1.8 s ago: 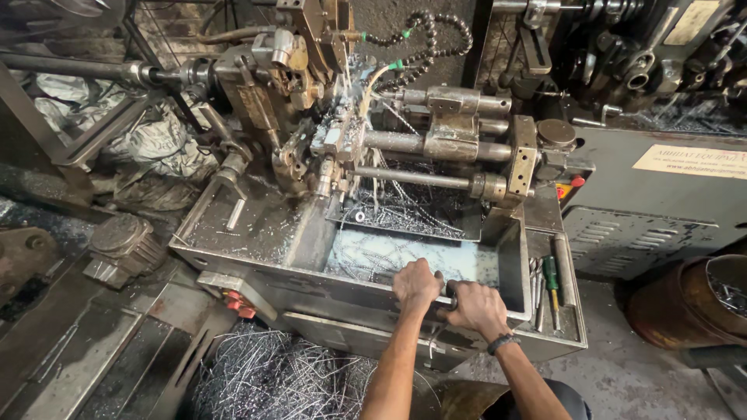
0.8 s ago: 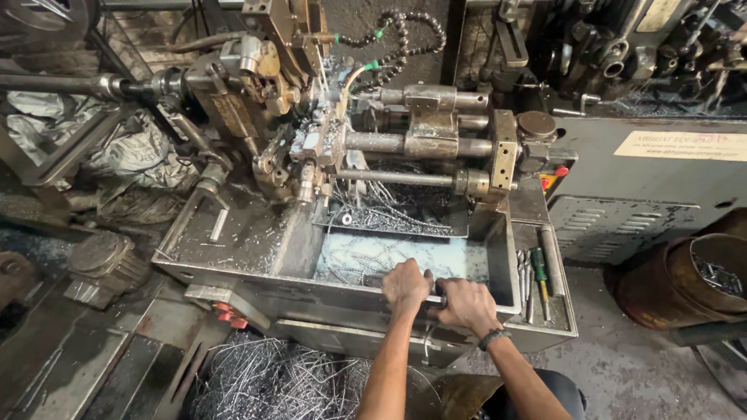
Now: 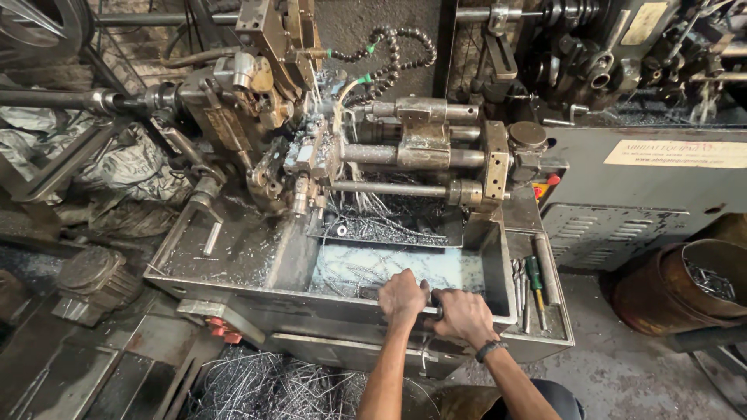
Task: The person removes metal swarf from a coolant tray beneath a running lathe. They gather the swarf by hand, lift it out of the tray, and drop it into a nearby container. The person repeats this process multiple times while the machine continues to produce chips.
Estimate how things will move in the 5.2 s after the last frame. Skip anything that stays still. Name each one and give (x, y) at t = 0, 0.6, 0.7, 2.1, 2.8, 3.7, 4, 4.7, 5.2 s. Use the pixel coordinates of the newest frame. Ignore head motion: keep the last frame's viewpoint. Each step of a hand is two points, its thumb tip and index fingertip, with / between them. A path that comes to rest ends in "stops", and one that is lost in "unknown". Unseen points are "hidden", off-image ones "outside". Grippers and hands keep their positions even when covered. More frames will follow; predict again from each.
left hand: (426, 281)/(411, 285) (427, 281)/(412, 284) (427, 281)/(412, 284) (427, 282)/(411, 284) (427, 283)/(410, 285) (429, 288)/(409, 293) (429, 288)/(409, 295) (429, 290)/(408, 299) (429, 289)/(408, 303)

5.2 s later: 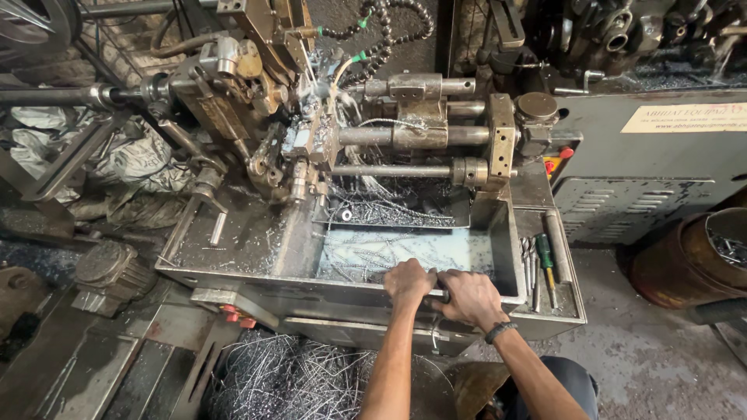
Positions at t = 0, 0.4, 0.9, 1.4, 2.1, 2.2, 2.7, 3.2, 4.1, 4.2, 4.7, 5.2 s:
long metal hook rod: hidden hidden hidden hidden hidden hidden hidden hidden (580, 238) (526, 229) (430, 217) (397, 213)
long curly swarf strand: (391, 121) (391, 121) (391, 121) (386, 124) (429, 249) (427, 247) (418, 256) (411, 243) (410, 281) (410, 280) (407, 281) hidden
left hand: (437, 271)/(417, 285) (437, 270)/(419, 276) (398, 172)/(387, 166) (397, 174)/(388, 122) (433, 256)/(430, 259) (432, 258)/(429, 259) (429, 252)/(425, 247) (409, 256)/(404, 253) (383, 251)/(371, 252) (382, 249)/(370, 248) (387, 247)/(373, 252) (387, 253)/(351, 232)
right hand: (432, 306)/(442, 277) (432, 306)/(442, 283) (428, 308)/(442, 287) (422, 308)/(441, 288) (428, 307)/(439, 272) (428, 307)/(437, 265) (421, 294)/(435, 266) (429, 284)/(438, 272) (535, 359)/(536, 337) (534, 349)/(534, 335) (439, 239)/(445, 222) (396, 238)/(396, 235)

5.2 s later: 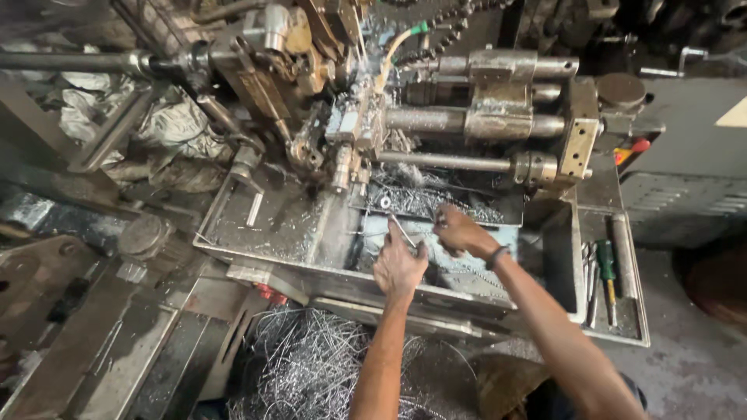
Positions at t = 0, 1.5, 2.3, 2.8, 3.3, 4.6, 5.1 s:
long metal hook rod: (439, 204) (454, 221) (483, 253) (508, 289) (442, 221) (525, 266) (482, 246)
tangled bundle of metal swarf: (420, 204) (434, 232) (435, 247) stops
left hand: (425, 246)/(388, 220) (419, 242)/(383, 222) (429, 240)/(404, 244) (428, 252)/(417, 267) (427, 264)/(394, 252) (413, 245)/(389, 234) (424, 260)/(392, 238)
right hand: (435, 231)/(436, 227) (477, 240)/(473, 229) (540, 288)/(528, 272) (559, 335)/(548, 299) (450, 241)/(453, 230) (561, 306)/(555, 283) (508, 266)/(501, 256)

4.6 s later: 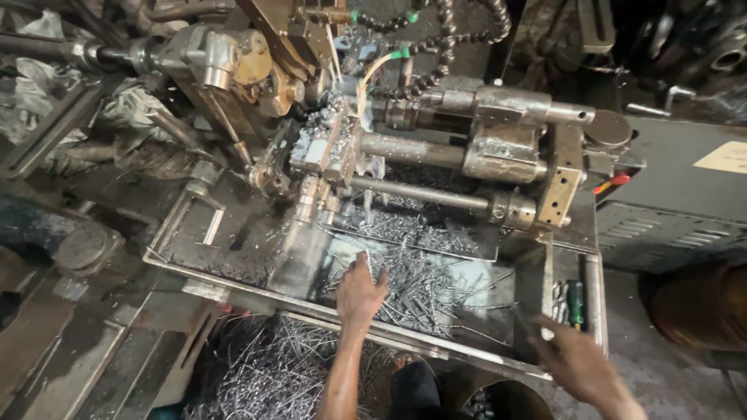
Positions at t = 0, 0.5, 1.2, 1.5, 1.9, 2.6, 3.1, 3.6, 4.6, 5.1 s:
long metal hook rod: (496, 297) (455, 274) (438, 295) (447, 369) (453, 334) hidden hidden hidden hidden hidden
handful of cylindrical metal parts: hidden hidden hidden hidden hidden hidden hidden (412, 235) (373, 266) (371, 259)
left hand: (385, 268)/(361, 253) (395, 283)/(364, 256) (387, 270)/(362, 257) (377, 268)/(370, 262) (377, 268)/(349, 253) (432, 193)/(425, 183) (437, 179)/(428, 170) (397, 200)/(410, 210) (350, 237)/(358, 242) (345, 241)/(373, 240)
right hand: (528, 343)/(524, 318) (479, 298)/(473, 285) (511, 357)/(494, 328) (558, 388)/(537, 362) (508, 375)/(485, 347) (422, 221)/(423, 210) (438, 229)/(444, 211) (431, 207)/(435, 207) (354, 227)/(358, 205) (364, 228)/(370, 227)

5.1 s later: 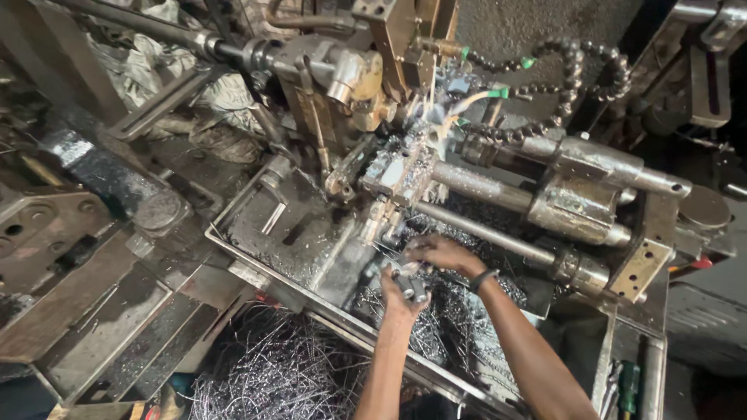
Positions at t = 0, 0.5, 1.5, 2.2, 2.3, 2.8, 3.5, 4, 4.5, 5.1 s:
handful of cylindrical metal parts: (407, 283) (406, 276) (390, 276) (380, 283) (379, 282) (387, 272) (396, 270) (387, 277) (355, 279) (381, 272)
left hand: (386, 259)/(413, 265) (389, 247)/(401, 247) (364, 264)/(387, 254) (344, 280)/(369, 259) (343, 279)/(369, 256) (356, 270)/(385, 255) (363, 258)/(389, 245) (355, 273)/(379, 261) (323, 279)/(345, 262) (351, 263)/(367, 252)
right hand: (407, 251)/(412, 250) (388, 244)/(386, 236) (396, 250)/(396, 248) (388, 271)/(380, 262) (387, 270)/(381, 262) (400, 269)/(401, 265) (394, 234)/(395, 223) (406, 226)/(406, 226) (389, 285)/(391, 276) (435, 257)/(419, 261)

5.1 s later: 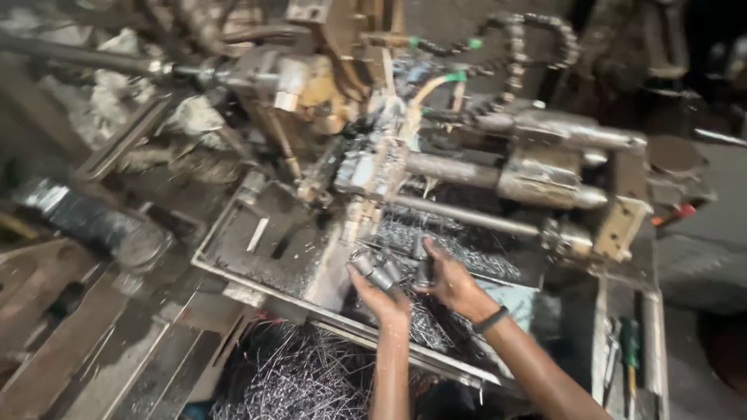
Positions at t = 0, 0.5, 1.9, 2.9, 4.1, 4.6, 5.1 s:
tangled bundle of metal swarf: (426, 317) (426, 317) (434, 308) (433, 316) (438, 286) (264, 346) outside
handful of cylindrical metal parts: (376, 270) (512, 302) hidden hidden hidden hidden hidden
left hand: (345, 265)/(360, 252) (498, 304)/(496, 277) (412, 343)/(436, 268) (417, 343)/(435, 273) (419, 300)/(421, 267) (283, 362)/(240, 319) (314, 319)/(295, 305)
right hand: (427, 246)/(412, 252) (548, 300)/(520, 284) (443, 345)/(451, 276) (443, 355)/(447, 282) (446, 310)/(446, 261) (316, 335)/(265, 308) (320, 307)/(312, 289)

